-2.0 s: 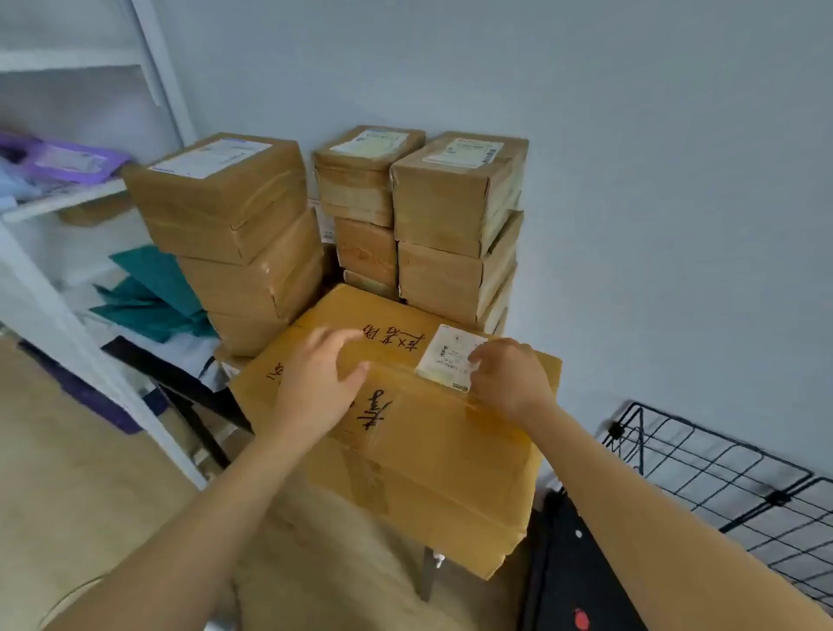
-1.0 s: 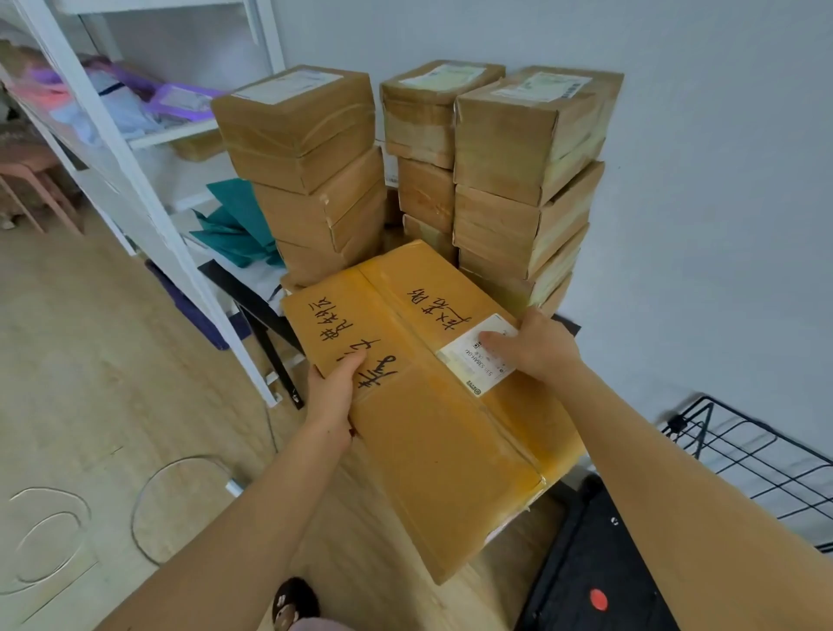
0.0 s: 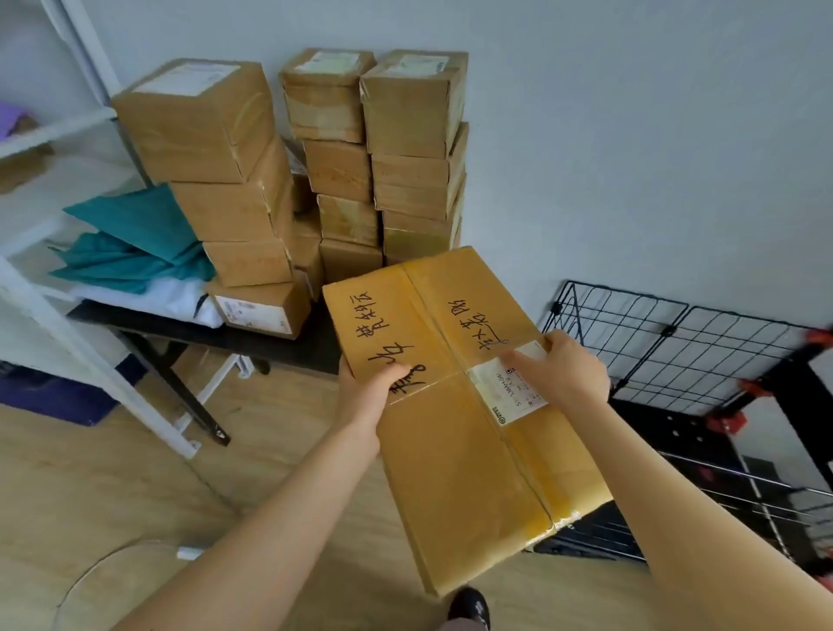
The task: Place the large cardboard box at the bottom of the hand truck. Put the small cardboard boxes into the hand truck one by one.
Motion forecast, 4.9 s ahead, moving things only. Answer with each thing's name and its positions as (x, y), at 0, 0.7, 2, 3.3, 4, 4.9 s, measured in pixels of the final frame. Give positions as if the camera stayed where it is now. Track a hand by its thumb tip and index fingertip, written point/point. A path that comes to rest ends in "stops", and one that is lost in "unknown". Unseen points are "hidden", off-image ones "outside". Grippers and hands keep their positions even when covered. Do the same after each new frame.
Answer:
large yellow-brown cardboard box with handwriting: (462, 410) (649, 378) (637, 400) (589, 419) (577, 412) (577, 412)
left hand: (410, 363)/(366, 347) (622, 328)/(581, 296) (630, 364)/(607, 349) (604, 408)/(599, 390) (648, 289)/(644, 275) (437, 71)/(438, 38)
right hand: (506, 348)/(536, 343) (721, 334)/(755, 347) (685, 384)/(699, 393) (642, 425)/(639, 414) (674, 309)/(656, 303) (485, 100)/(474, 88)

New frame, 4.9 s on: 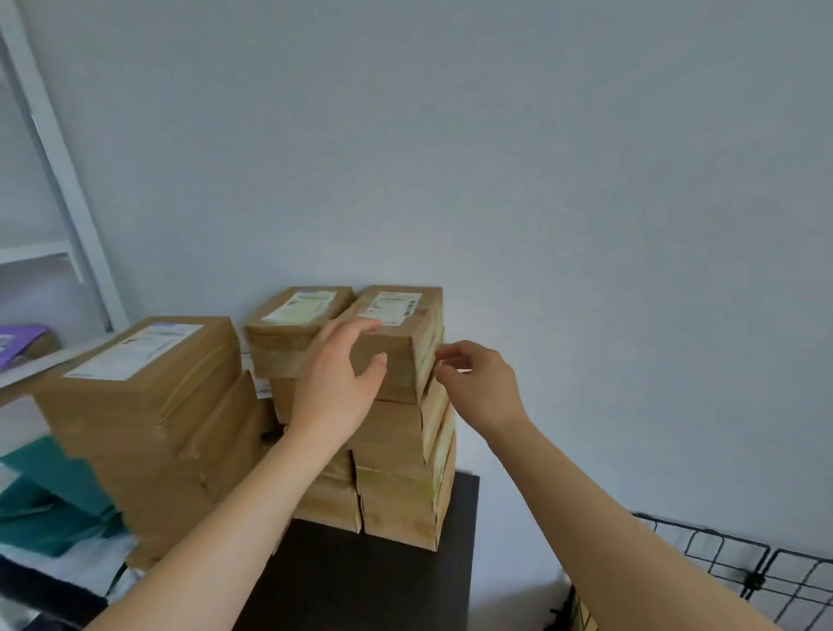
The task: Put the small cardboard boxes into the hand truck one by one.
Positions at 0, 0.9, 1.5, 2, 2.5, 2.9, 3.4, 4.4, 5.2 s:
small cardboard box with red-marked label: (394, 338) (392, 345) (418, 320) (506, 389) (667, 456) outside outside outside outside
left hand: (382, 349)/(383, 316) (391, 291)/(379, 299) (385, 296)/(371, 274) (482, 397)/(452, 343) (650, 468)/(610, 404) outside/(792, 483) outside/(802, 596) outside outside
right hand: (442, 367)/(432, 350) (397, 313)/(419, 313) (442, 319)/(461, 286) (538, 424)/(557, 372) (722, 498)/(736, 445) outside outside outside outside

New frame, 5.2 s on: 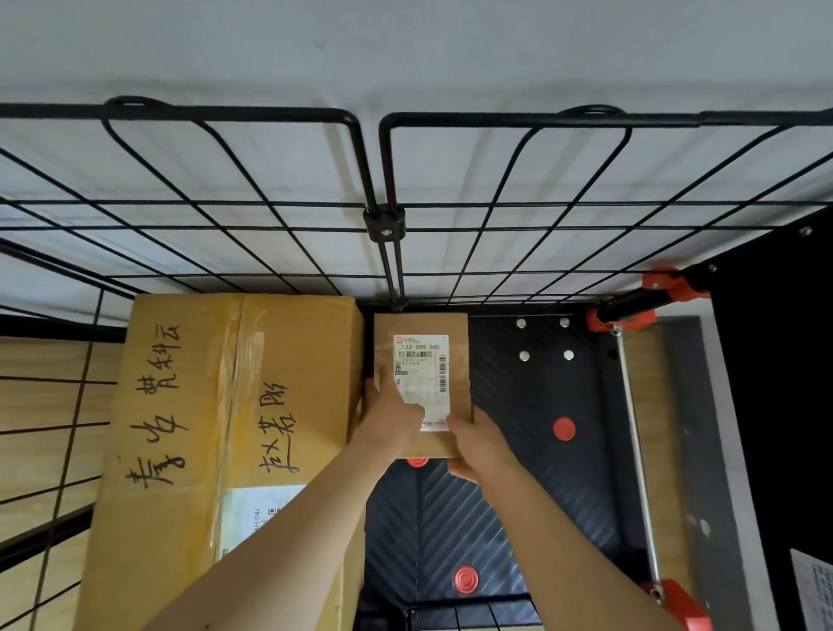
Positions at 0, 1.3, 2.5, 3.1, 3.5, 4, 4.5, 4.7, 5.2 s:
small cardboard box with red-marked label: (422, 384) (413, 459) stops

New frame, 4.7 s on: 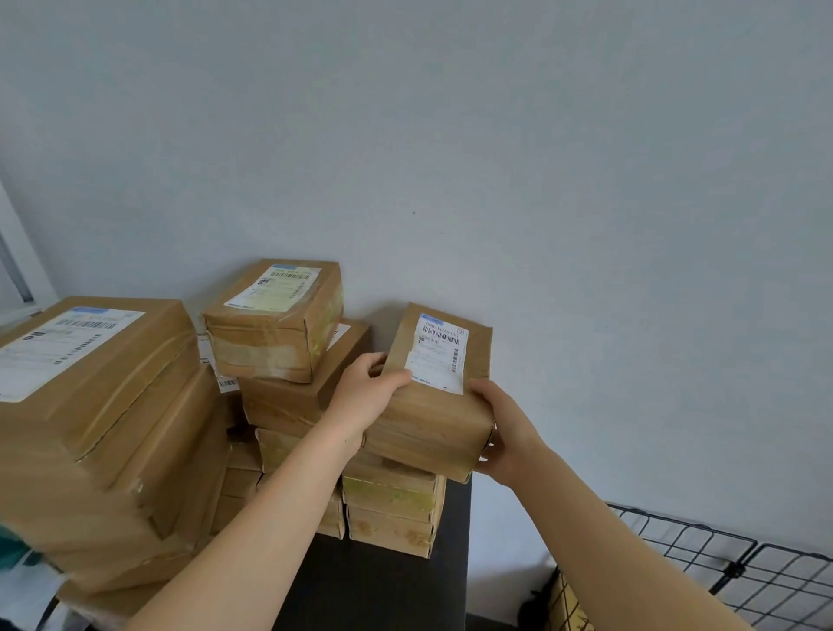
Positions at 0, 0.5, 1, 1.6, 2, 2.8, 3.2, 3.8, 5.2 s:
small cardboard box with blue-marked label: (432, 390) (514, 455) (667, 564) outside outside outside outside outside outside
left hand: (410, 369)/(399, 353) (495, 428)/(481, 424) (643, 538)/(612, 508) outside outside outside outside outside outside/(778, 630)
right hand: (463, 387)/(462, 399) (556, 471)/(546, 474) (730, 595)/(716, 598) outside outside outside outside outside outside

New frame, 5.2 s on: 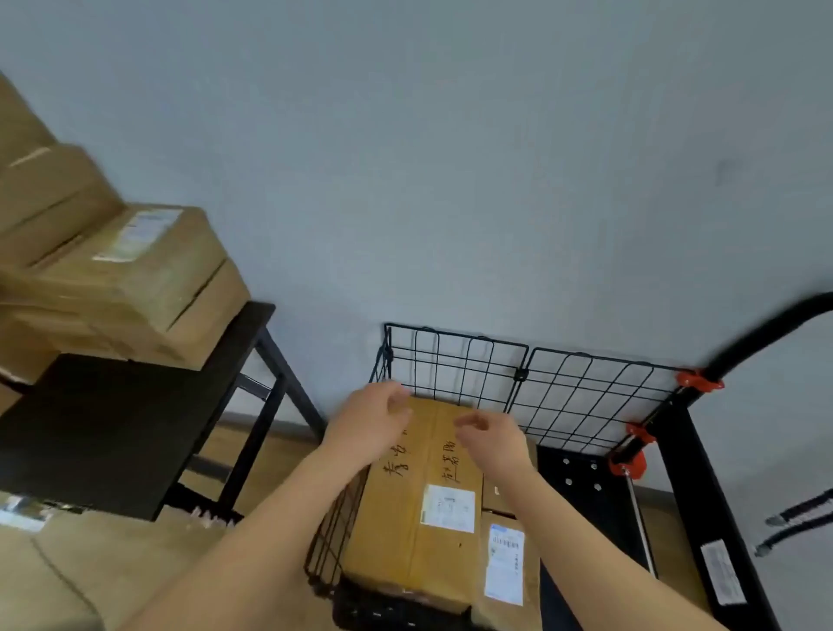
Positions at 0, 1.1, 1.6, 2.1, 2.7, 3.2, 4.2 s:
small cardboard box with yellow-marked label: (137, 267) (137, 267) (137, 267) (140, 264) (134, 264) (145, 261) (211, 283)
left hand: (409, 404)/(413, 387) outside/(1, 261) (34, 235)/(44, 220) (64, 236)/(71, 209) (72, 231)/(70, 207) (78, 210)/(80, 198) (142, 265)/(160, 235)
right hand: (463, 426)/(450, 417) (108, 297)/(87, 292) (142, 258)/(148, 250) (131, 257)/(161, 268) (103, 245)/(130, 259) (122, 235)/(151, 253) (186, 279)/(213, 282)

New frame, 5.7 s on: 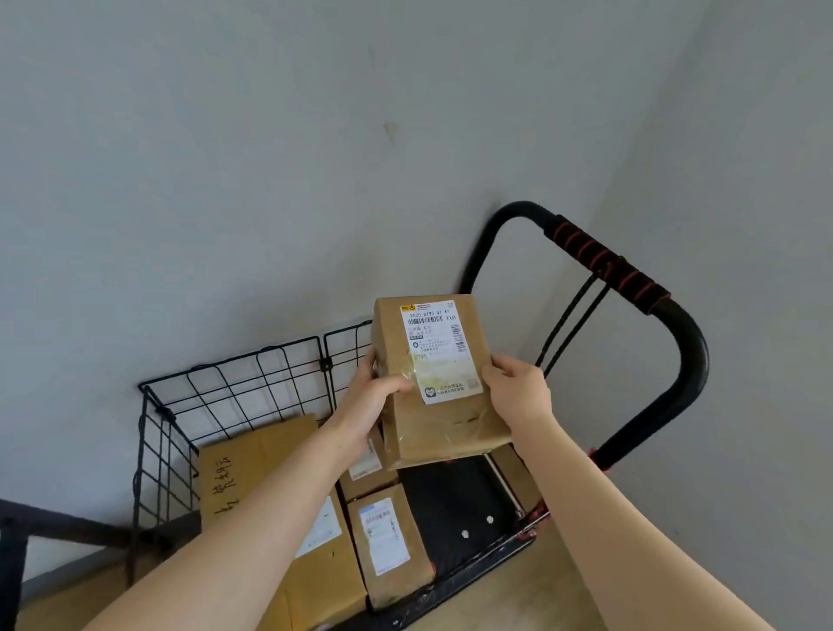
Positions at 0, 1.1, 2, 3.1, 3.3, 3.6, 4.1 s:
small cardboard box with yellow-marked label: (439, 377) (418, 425) (413, 423) (413, 423) (413, 423) (413, 423) hidden
left hand: (415, 380)/(402, 345) (410, 433)/(395, 419) (405, 438)/(400, 429) outside/(14, 569) outside outside outside
right hand: (493, 362)/(475, 350) (436, 423)/(428, 412) (438, 427)/(431, 421) (180, 544)/(139, 538) outside outside outside

